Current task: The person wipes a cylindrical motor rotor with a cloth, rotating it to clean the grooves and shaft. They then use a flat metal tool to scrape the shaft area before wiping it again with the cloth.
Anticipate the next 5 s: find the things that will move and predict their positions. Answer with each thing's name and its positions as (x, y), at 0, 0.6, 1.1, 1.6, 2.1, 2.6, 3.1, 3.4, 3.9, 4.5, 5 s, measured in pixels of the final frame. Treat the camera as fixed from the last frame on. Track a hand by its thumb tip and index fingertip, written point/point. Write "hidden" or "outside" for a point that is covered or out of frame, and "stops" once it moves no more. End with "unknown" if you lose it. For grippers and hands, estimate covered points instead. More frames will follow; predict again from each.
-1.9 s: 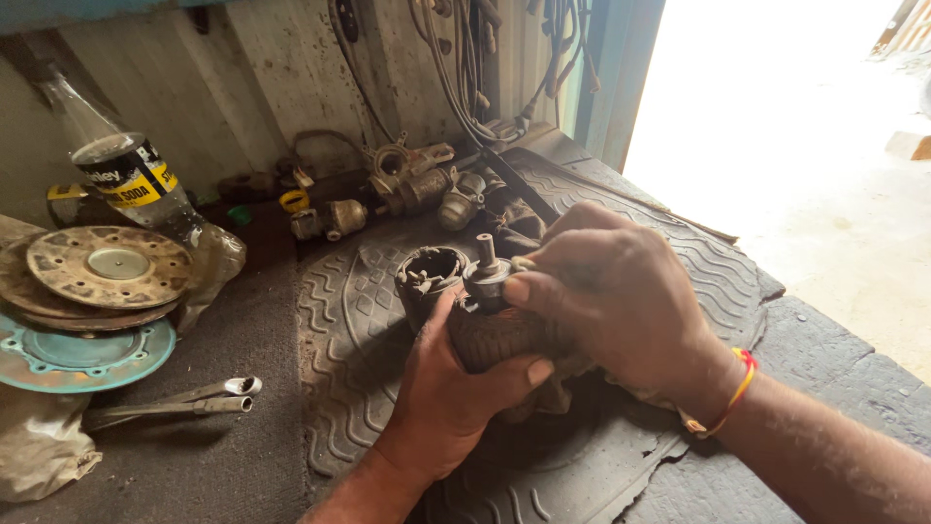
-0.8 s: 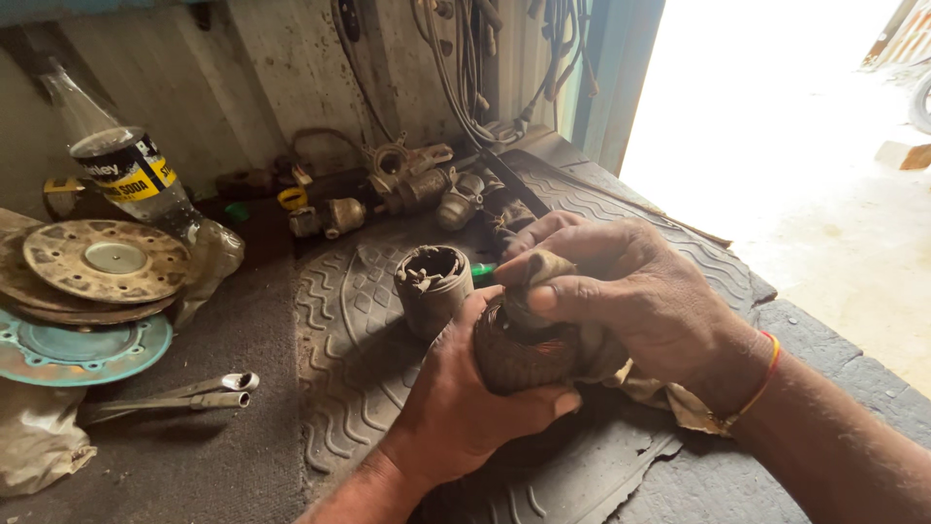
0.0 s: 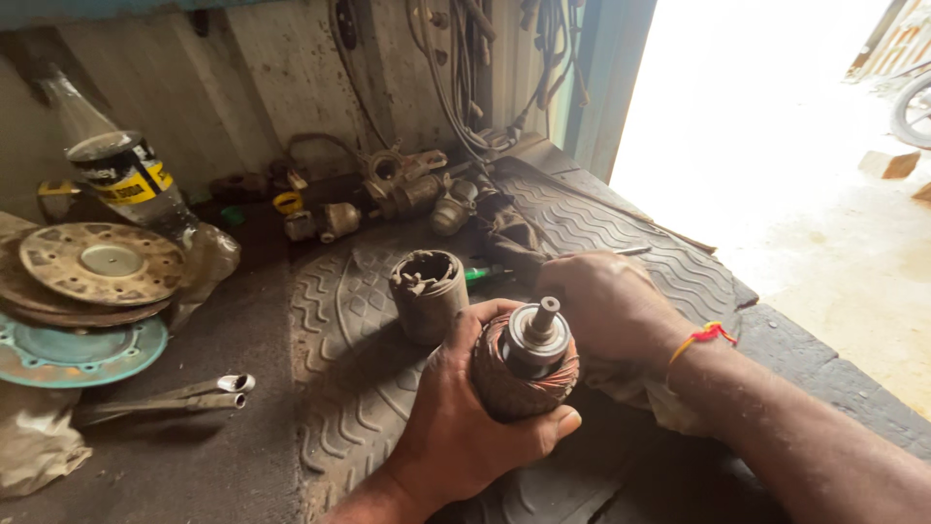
cylindrical motor rotor: (524, 364) (551, 392) (540, 389) (535, 383) (487, 332) (484, 332) (487, 329) (506, 332) (505, 337) (502, 336) (500, 346)
dirty beige cloth: (628, 386) (639, 404) (635, 403) (631, 398) (595, 372) (623, 362) (629, 364) (618, 340) (567, 360) (543, 377) (543, 364)
left hand: (570, 420)/(525, 311) (590, 455)/(544, 329) (585, 452)/(541, 329) (584, 443)/(534, 325) (534, 374)/(507, 311) (521, 372)/(505, 308) (528, 373)/(508, 306) (549, 382)/(520, 298) (542, 380)/(514, 301) (543, 378)/(511, 300) (534, 391)/(518, 300)
right hand: (545, 314)/(543, 298) (538, 350)/(522, 316) (537, 354)/(519, 311) (530, 352)/(521, 315) (526, 285)/(524, 282) (586, 222)/(582, 208) (566, 290)/(552, 282) (611, 174)/(588, 189) (500, 267)/(480, 222) (497, 269)/(491, 251) (518, 264)/(482, 265)

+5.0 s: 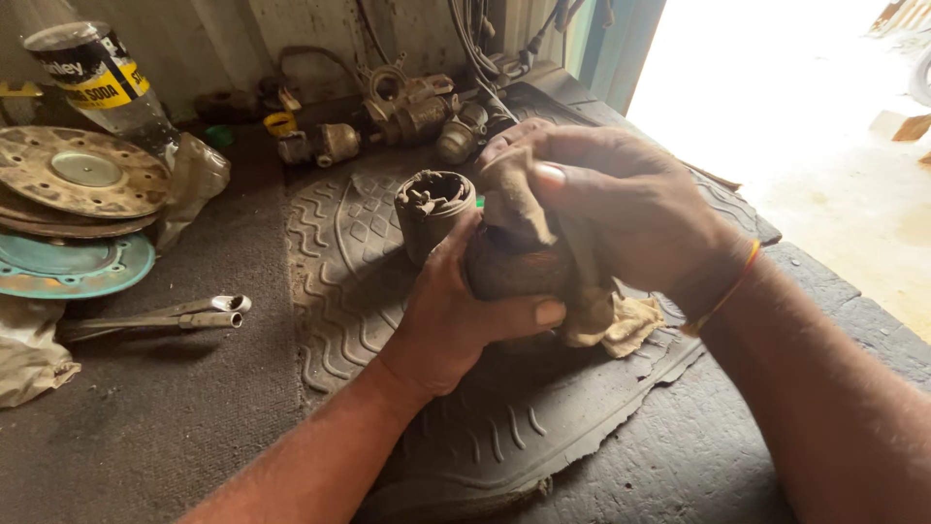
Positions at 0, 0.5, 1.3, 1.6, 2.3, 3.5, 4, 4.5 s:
cylindrical motor rotor: (516, 268) (525, 248) (525, 246) (521, 268) (522, 271) (515, 248) (505, 248) (494, 241)
dirty beige cloth: (582, 269) (588, 288) (578, 295) (575, 282) (594, 292) hidden hidden hidden
left hand: (553, 314)/(537, 222) (584, 289)/(530, 218) (568, 285)/(537, 219) (549, 301)/(548, 222) (537, 307)/(546, 222) (567, 286)/(521, 209) (551, 269)/(529, 227) (532, 263)/(515, 224)
right hand: (547, 171)/(503, 175) (523, 160)/(516, 165) (518, 155)/(507, 157) (560, 167)/(516, 159) (549, 180)/(499, 173) unknown

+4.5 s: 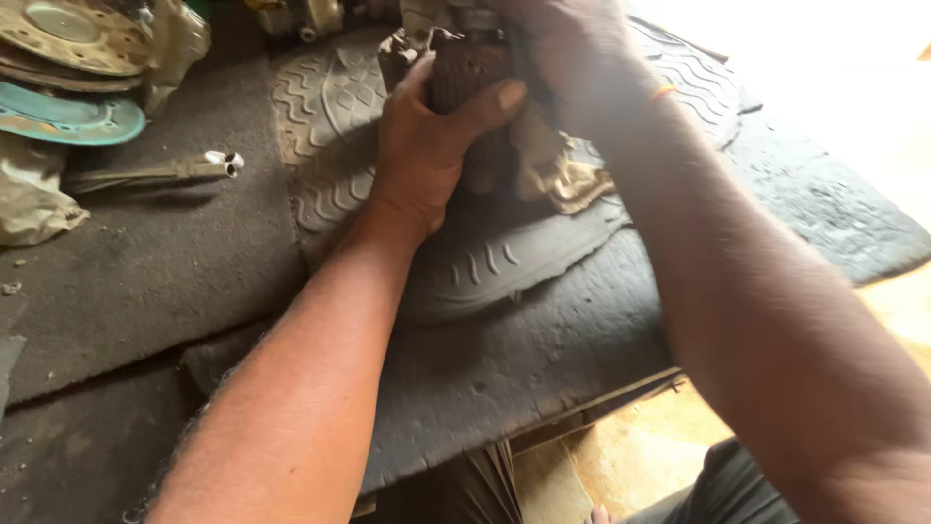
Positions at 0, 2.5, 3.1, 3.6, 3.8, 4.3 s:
cylindrical motor rotor: (476, 84) (464, 116) (462, 136) (463, 135) (480, 124) (469, 132)
dirty beige cloth: hidden (540, 146) (541, 160) (541, 162) (580, 120) (557, 159)
left hand: (510, 99)/(497, 73) (485, 107)/(497, 69) (475, 111)/(499, 81) (480, 113)/(501, 78) (492, 121)/(517, 77) (494, 108)/(516, 106)

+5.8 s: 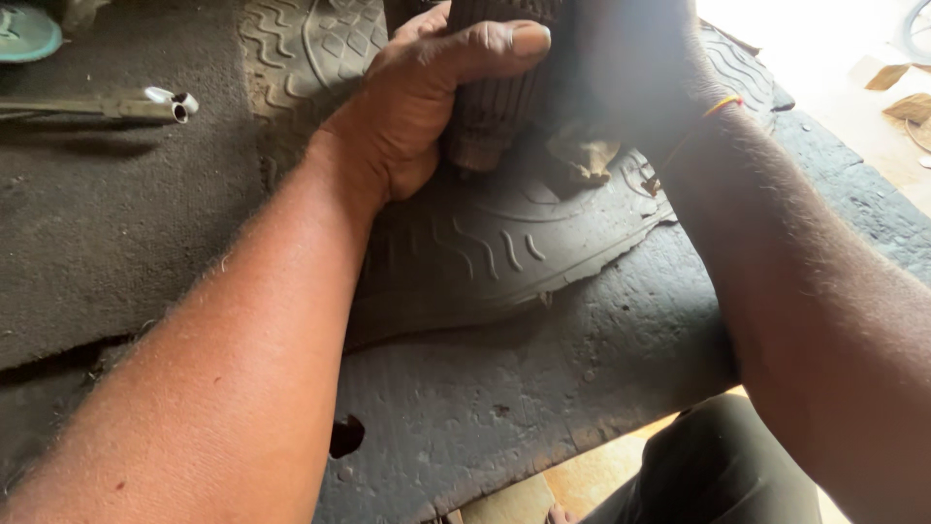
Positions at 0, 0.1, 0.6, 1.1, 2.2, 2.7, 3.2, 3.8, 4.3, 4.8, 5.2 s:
cylindrical motor rotor: (498, 80) (498, 77) (505, 31) (498, 47) (494, 41) (501, 40) (500, 40) (501, 46) (501, 44) (529, 29) (530, 49)
dirty beige cloth: (582, 146) (585, 143) (587, 107) (579, 129) (578, 128) (579, 131) (579, 131) (580, 124) (580, 115) (595, 127) (601, 128)
left hand: (522, 45)/(504, 7) (523, 44)/(515, 9) (534, 45)/(544, 18) (532, 62)/(552, 27) (522, 70)/(550, 28) (530, 71)/(545, 39) (530, 81)/(548, 37) (526, 87)/(550, 33) (524, 92)/(553, 30) (583, 98)/(565, 19) (571, 116)/(573, 44)
right hand: (549, 60)/(571, 38) (556, 57)/(578, 34) outside outside outside outside outside outside outside outside/(585, 13) outside/(591, 15)

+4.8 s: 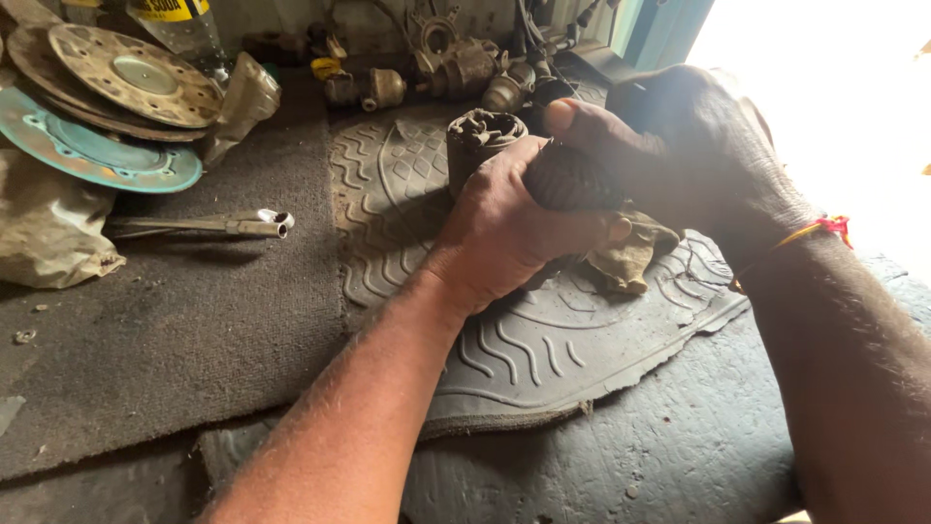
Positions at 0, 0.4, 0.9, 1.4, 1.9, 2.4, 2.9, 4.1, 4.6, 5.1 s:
cylindrical motor rotor: (570, 178) (571, 193) (572, 201) (578, 194) (582, 187) (580, 186) (555, 190) (525, 189) (536, 206) (543, 196)
dirty beige cloth: (631, 247) (637, 250) (633, 252) (641, 250) (637, 250) (640, 248) (625, 246) (605, 225) (546, 136) (551, 126)
left hand: (619, 235)/(600, 167) (608, 250)/(608, 186) (605, 260)/(608, 201) (618, 264)/(602, 196) (617, 253)/(600, 188) (618, 247)/(598, 193) (582, 241)/(601, 171) (548, 205)/(559, 167) (577, 236)/(558, 106) (592, 228)/(591, 170)
right hand: (567, 119)/(618, 153) (577, 124)/(623, 158) (582, 131)/(623, 144) (586, 129)/(624, 144) (588, 122)/(615, 142) (590, 124)/(620, 137) (595, 147)/(537, 115) (606, 186)/(615, 176) (616, 123)/(578, 119) (584, 88)/(577, 86)

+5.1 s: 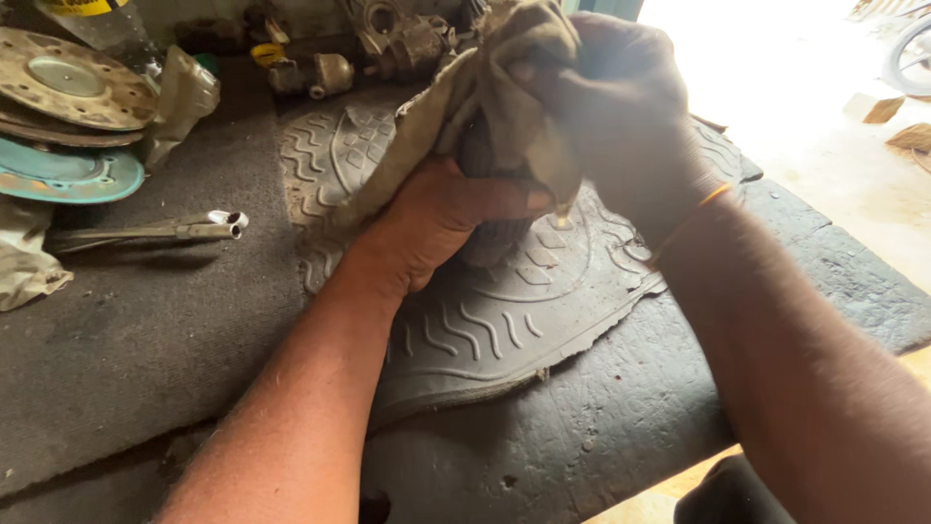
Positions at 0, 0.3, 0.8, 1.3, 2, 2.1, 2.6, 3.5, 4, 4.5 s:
cylindrical motor rotor: (493, 175) (481, 180) (473, 179) (479, 183) (500, 187) (508, 176) (511, 172) (551, 191) (559, 228) (556, 227)
dirty beige cloth: (495, 105) (493, 106) (479, 106) (497, 110) (519, 113) (517, 105) (525, 113) (690, 77) (687, 51) (522, 248)
left hand: (540, 203)/(539, 145) (517, 207)/(520, 127) (508, 187)/(515, 155) (514, 195)/(524, 160) (539, 211)/(539, 129) (543, 215)/(547, 149) (543, 211)/(547, 181) (564, 251)/(540, 176) (564, 300)/(542, 197) (532, 254)/(517, 210)
right hand: (522, 66)/(516, 64) (540, 111)/(510, 85) (495, 102)/(555, 104) (506, 94)/(529, 72) (535, 81)/(530, 36) (532, 82)/(534, 57) (546, 87)/(540, 67) outside outside (556, 292)/(529, 181)

